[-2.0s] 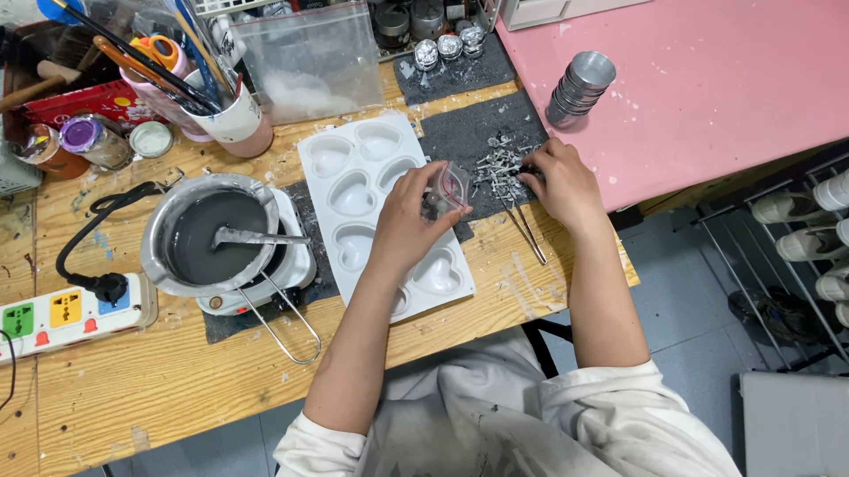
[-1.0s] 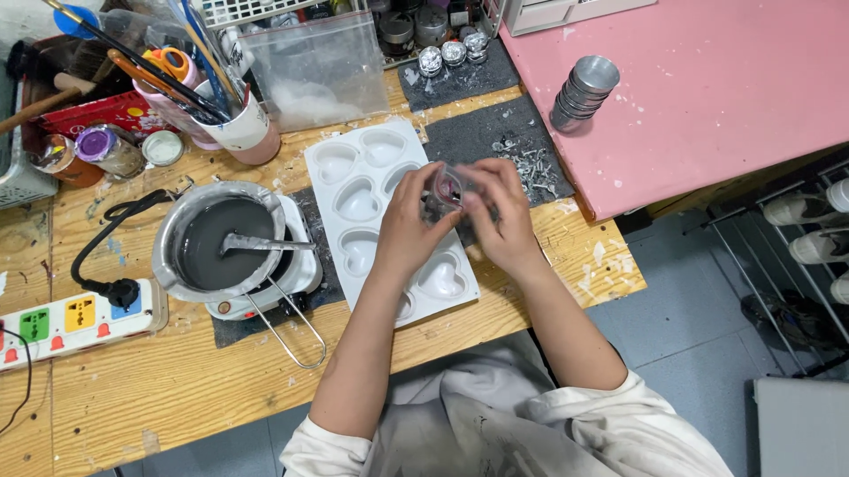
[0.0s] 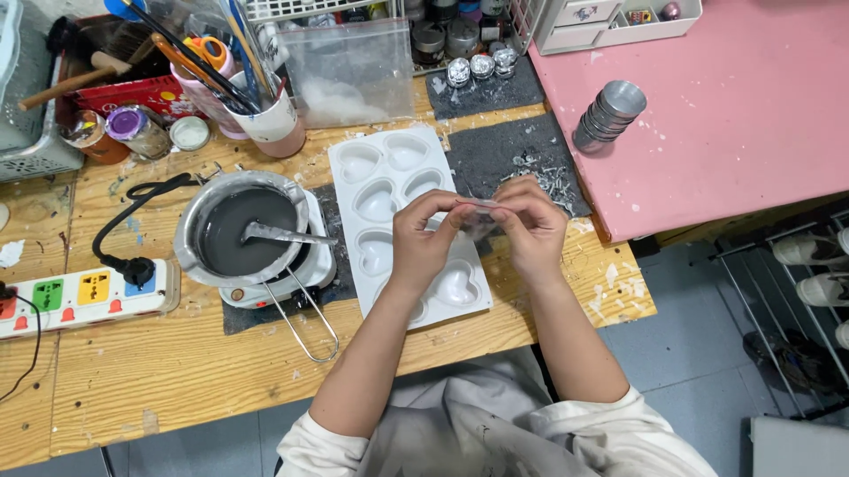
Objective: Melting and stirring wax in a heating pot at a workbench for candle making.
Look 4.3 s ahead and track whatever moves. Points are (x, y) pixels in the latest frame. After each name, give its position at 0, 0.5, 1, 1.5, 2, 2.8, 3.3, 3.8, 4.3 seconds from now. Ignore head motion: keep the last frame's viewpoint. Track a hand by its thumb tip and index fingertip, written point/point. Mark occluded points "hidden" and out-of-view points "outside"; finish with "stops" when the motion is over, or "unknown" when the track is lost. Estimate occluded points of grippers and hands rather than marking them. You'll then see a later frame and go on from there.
small clear zip bag: (478, 219) (473, 213) (468, 217) (451, 200) (531, 104) (525, 117) stops
white silicone heart mold: (409, 225) (409, 225) (409, 225) (409, 225) (409, 225) (410, 222) (426, 208) (421, 220) (421, 220)
left hand: (470, 209)/(469, 204) (465, 201)/(467, 192) (466, 200)/(468, 192) (430, 176)/(438, 172) (444, 174)/(456, 164) (478, 245)/(472, 230) (453, 302)/(457, 276) (417, 346)/(421, 316) (313, 331)/(348, 318)
right hand: (491, 211)/(498, 211) (481, 205)/(486, 195) (482, 202)/(482, 198) (463, 218)/(468, 190) (547, 113)/(557, 101) (464, 181)/(468, 178) (465, 170)/(472, 164) (447, 187)/(448, 177) (311, 227)/(305, 220)

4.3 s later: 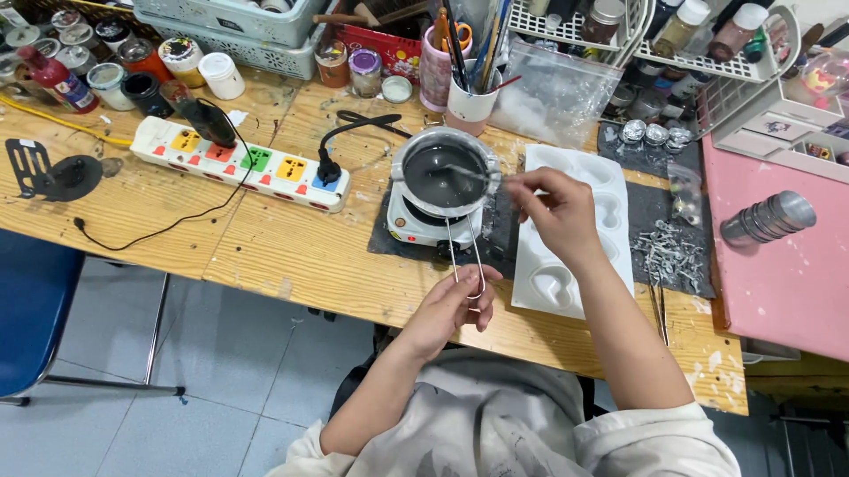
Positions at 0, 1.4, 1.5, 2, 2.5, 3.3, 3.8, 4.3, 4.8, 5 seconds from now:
metal spoon: (488, 176) (454, 123) (446, 124) (443, 145) (475, 132) (481, 176) (489, 129) (440, 152) (486, 187) (487, 156)
left hand: (472, 273)/(499, 279) (405, 242)/(425, 224) (404, 242)/(423, 225) (399, 236)/(422, 226) (389, 230)/(416, 231) (384, 225)/(406, 221) (366, 196)/(371, 189) stops
right hand: (511, 190)/(506, 184) (447, 82)/(464, 93) (441, 85)/(454, 94) (452, 140)/(453, 135) (496, 131)/(487, 122) (496, 155)/(500, 166) (493, 109)/(505, 117) (448, 143)/(440, 142) (506, 188)/(485, 183) (519, 164)/(497, 162)

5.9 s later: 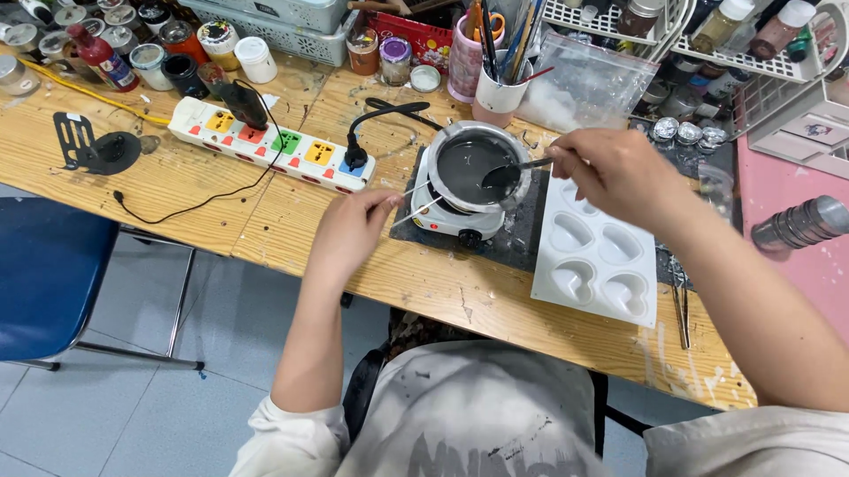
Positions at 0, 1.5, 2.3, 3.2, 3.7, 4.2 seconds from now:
metal spoon: (529, 166) (520, 161) (516, 160) (486, 146) (468, 138) (435, 137)
left hand: (395, 200)/(399, 198) (468, 250)/(485, 267) (474, 252)/(494, 253) (447, 243)/(481, 253) stops
right hand: (556, 158)/(552, 159) (537, 130)/(543, 125) (529, 131)/(547, 121) (487, 124)/(504, 128) (454, 93)/(468, 94) (431, 114)/(432, 110)

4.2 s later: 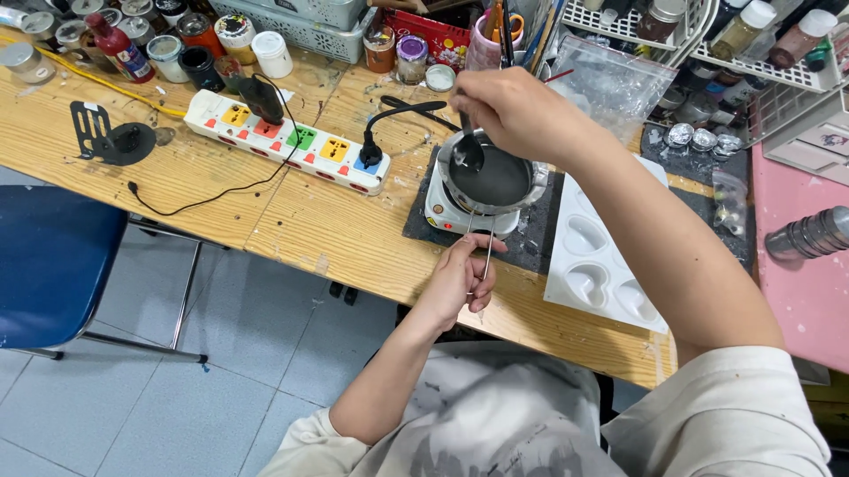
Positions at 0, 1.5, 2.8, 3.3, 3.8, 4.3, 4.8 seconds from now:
metal spoon: (467, 130) (514, 186) (482, 132) (496, 172) (519, 122) (486, 162) (509, 198)
left hand: (470, 236)/(501, 251) (451, 234)/(480, 251) (404, 172)/(407, 167) stops
right hand: (465, 106)/(465, 103) (521, 181)/(526, 177) (492, 132)/(483, 124) (535, 185)/(505, 182) (527, 113)/(524, 108) (514, 170)/(489, 167) (566, 213)/(518, 213)

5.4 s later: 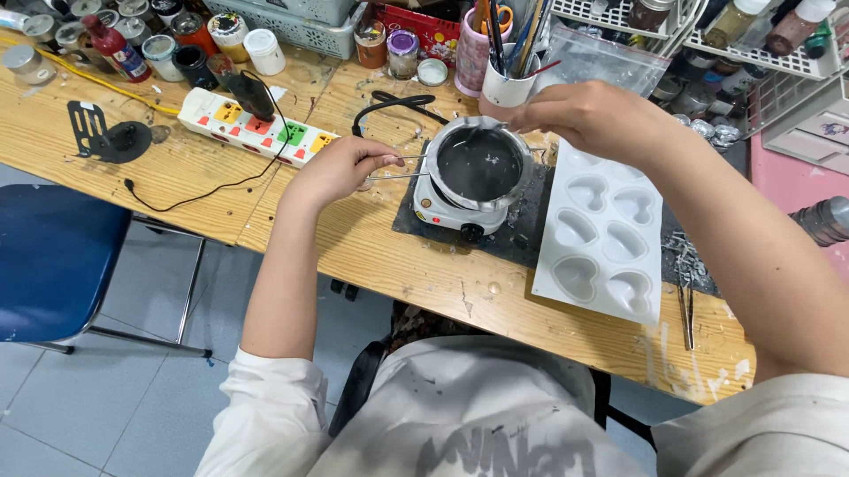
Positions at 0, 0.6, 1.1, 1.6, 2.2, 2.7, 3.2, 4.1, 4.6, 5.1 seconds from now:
metal spoon: (501, 123) (535, 165) (508, 190) (530, 132) (526, 165) (512, 163) (512, 165) (539, 157) (547, 110) (566, 130)
left hand: (392, 161)/(397, 158) (398, 186)/(399, 181) (404, 203)/(410, 200) (443, 238)/(454, 250) (479, 232)/(504, 262) (488, 232)/(517, 261) (490, 229)/(517, 259) (472, 233)/(497, 266) (435, 219)/(445, 257) (428, 215)/(437, 252)
right hand: (540, 133)/(513, 128) (549, 170)/(556, 162) (520, 188)/(525, 185) (566, 121)/(559, 120) (547, 160)/(550, 157) (536, 160)/(536, 160) (532, 162)/(532, 162) (561, 141)/(561, 141) (610, 84)/(596, 94) (637, 123)/(618, 128)

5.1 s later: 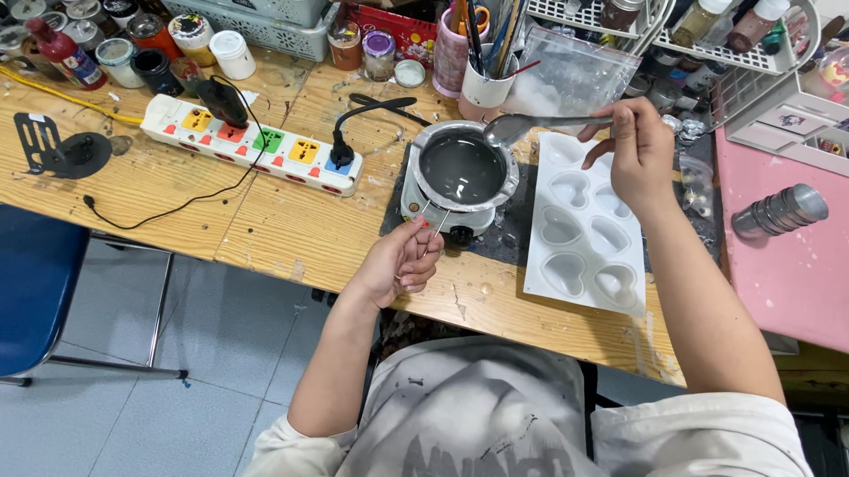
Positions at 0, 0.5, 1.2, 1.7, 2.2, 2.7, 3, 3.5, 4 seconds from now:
metal spoon: (550, 122) (520, 146) (507, 149) (508, 149) (500, 172) (512, 146) (511, 178) (510, 159) (508, 172)
left hand: (418, 214)/(428, 250) (422, 217)/(437, 254) (435, 222)/(460, 258) stops
right hand: (620, 112)/(601, 119) (553, 136)/(548, 136) (525, 139)/(520, 142) (534, 140)/(531, 143) (544, 145)/(527, 158) (543, 145)/(540, 151) (537, 159)/(526, 169) (561, 146)/(545, 150) (524, 174)/(519, 173)

